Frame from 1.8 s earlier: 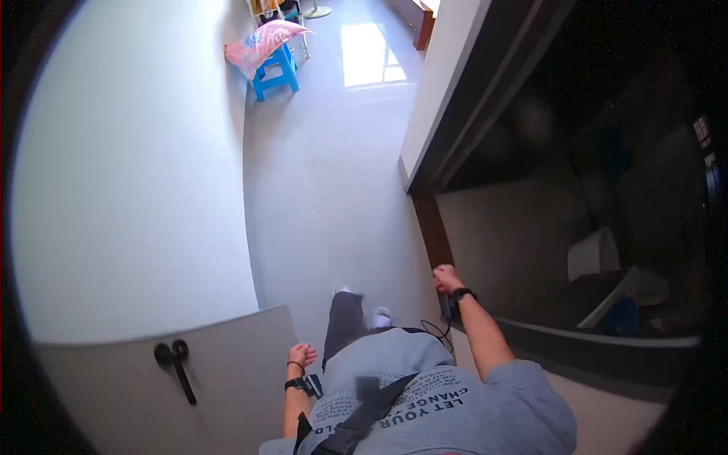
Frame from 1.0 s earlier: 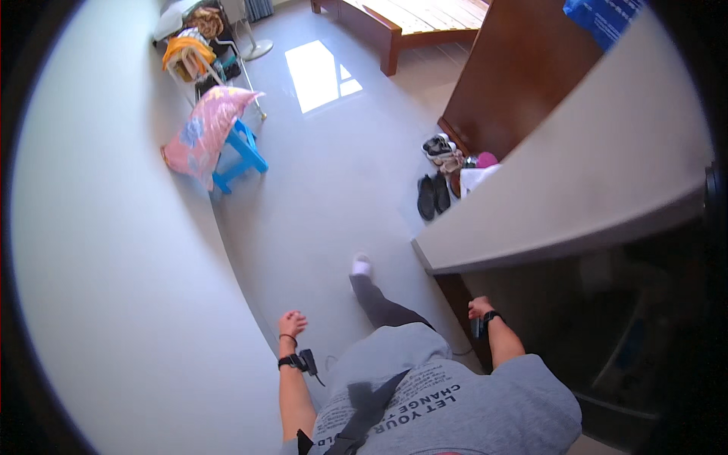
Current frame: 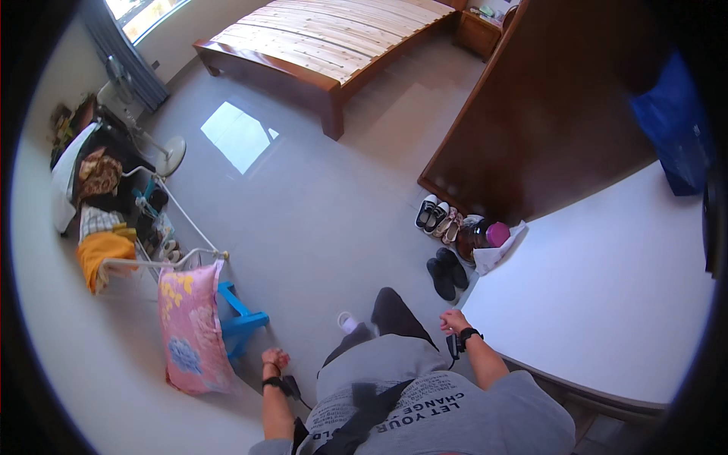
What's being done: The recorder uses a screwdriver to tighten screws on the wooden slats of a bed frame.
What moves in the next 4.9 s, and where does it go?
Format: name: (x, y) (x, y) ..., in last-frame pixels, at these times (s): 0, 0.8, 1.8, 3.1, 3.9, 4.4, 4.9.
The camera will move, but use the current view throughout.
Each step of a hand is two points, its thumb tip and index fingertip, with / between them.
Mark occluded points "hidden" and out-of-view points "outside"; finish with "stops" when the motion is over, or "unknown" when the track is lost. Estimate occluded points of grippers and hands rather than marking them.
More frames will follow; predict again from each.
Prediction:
left hand: (275, 349)/(277, 349) (292, 209)/(294, 212) (363, 90)/(361, 98) (412, 38)/(411, 43) (428, 19)/(428, 24) (453, 14)/(449, 23) (459, 26)/(449, 29)
right hand: (440, 318)/(440, 320) (422, 164)/(422, 169) (454, 100)/(453, 104) (482, 59)/(481, 62) (465, 19)/(465, 21) (466, 17)/(468, 25) (470, 20)/(469, 28)

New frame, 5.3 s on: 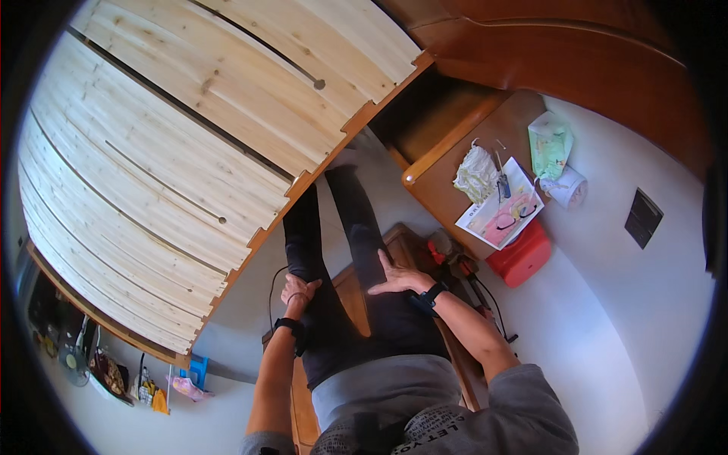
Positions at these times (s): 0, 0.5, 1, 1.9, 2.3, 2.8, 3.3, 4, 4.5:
blue-handled screwdriver: (503, 181) (503, 181) (503, 181) (502, 205) (365, 180) (353, 170) (342, 157) (356, 148) (346, 153)
left hand: (320, 283)/(293, 281) (313, 281)/(286, 280) (311, 282)/(284, 279) (328, 279)/(303, 279) stops
right hand: (373, 293)/(386, 252) (377, 286)/(385, 253) (500, 203)/(505, 197) (499, 209)/(503, 198) (369, 185)/(375, 179) (351, 173)/(364, 173) (342, 158)/(355, 164) (350, 153)/(360, 157) (356, 167)/(359, 164)

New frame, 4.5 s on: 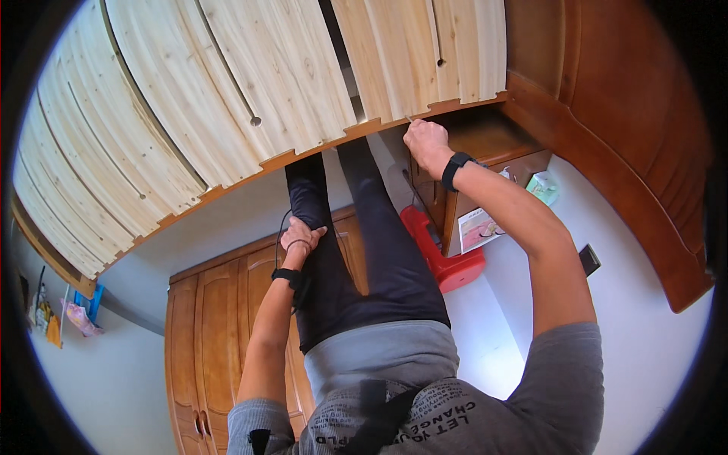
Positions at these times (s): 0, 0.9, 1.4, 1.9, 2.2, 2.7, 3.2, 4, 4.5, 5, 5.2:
blue-handled screwdriver: (415, 125) (415, 129) (426, 137) (413, 127) (414, 129) (422, 129) (411, 128) (413, 126) (423, 134) (415, 128) (422, 126)
right hand: (420, 140)/(419, 139) (414, 133)/(417, 138) (415, 128)/(417, 137) (419, 135)/(421, 136) (420, 134)/(423, 135) (413, 131)/(413, 139) (412, 124)/(414, 131) (410, 133)/(415, 133) (419, 125)/(414, 135) (415, 137)/(420, 133) (418, 124)/(423, 130)

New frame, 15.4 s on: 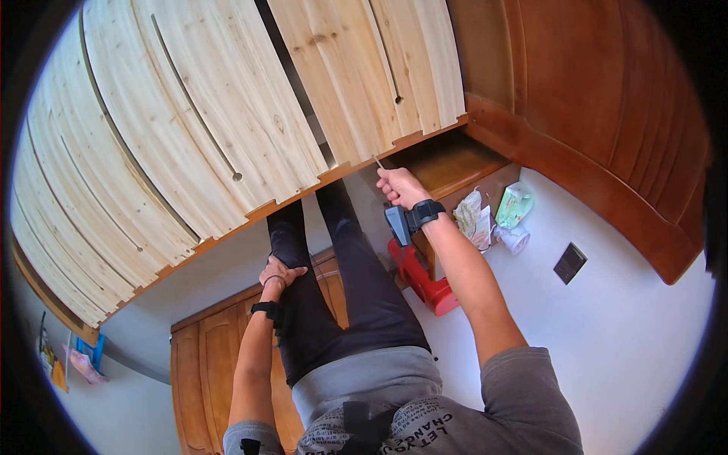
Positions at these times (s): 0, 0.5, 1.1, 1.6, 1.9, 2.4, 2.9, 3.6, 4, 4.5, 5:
blue-handled screwdriver: (384, 172) (392, 164) (387, 167) (391, 181) (384, 165) (394, 180) (391, 162) (381, 163) (393, 171) (385, 167) (402, 167)
right hand: (380, 171)/(379, 184) (395, 171)/(400, 168) (394, 176)/(398, 171) (383, 169)/(384, 182) (392, 178)/(394, 173) (387, 170)/(388, 183) (396, 169)/(401, 165) (391, 169)/(396, 168) (396, 176)/(397, 181) (389, 183)/(389, 178) (410, 181)/(417, 177)

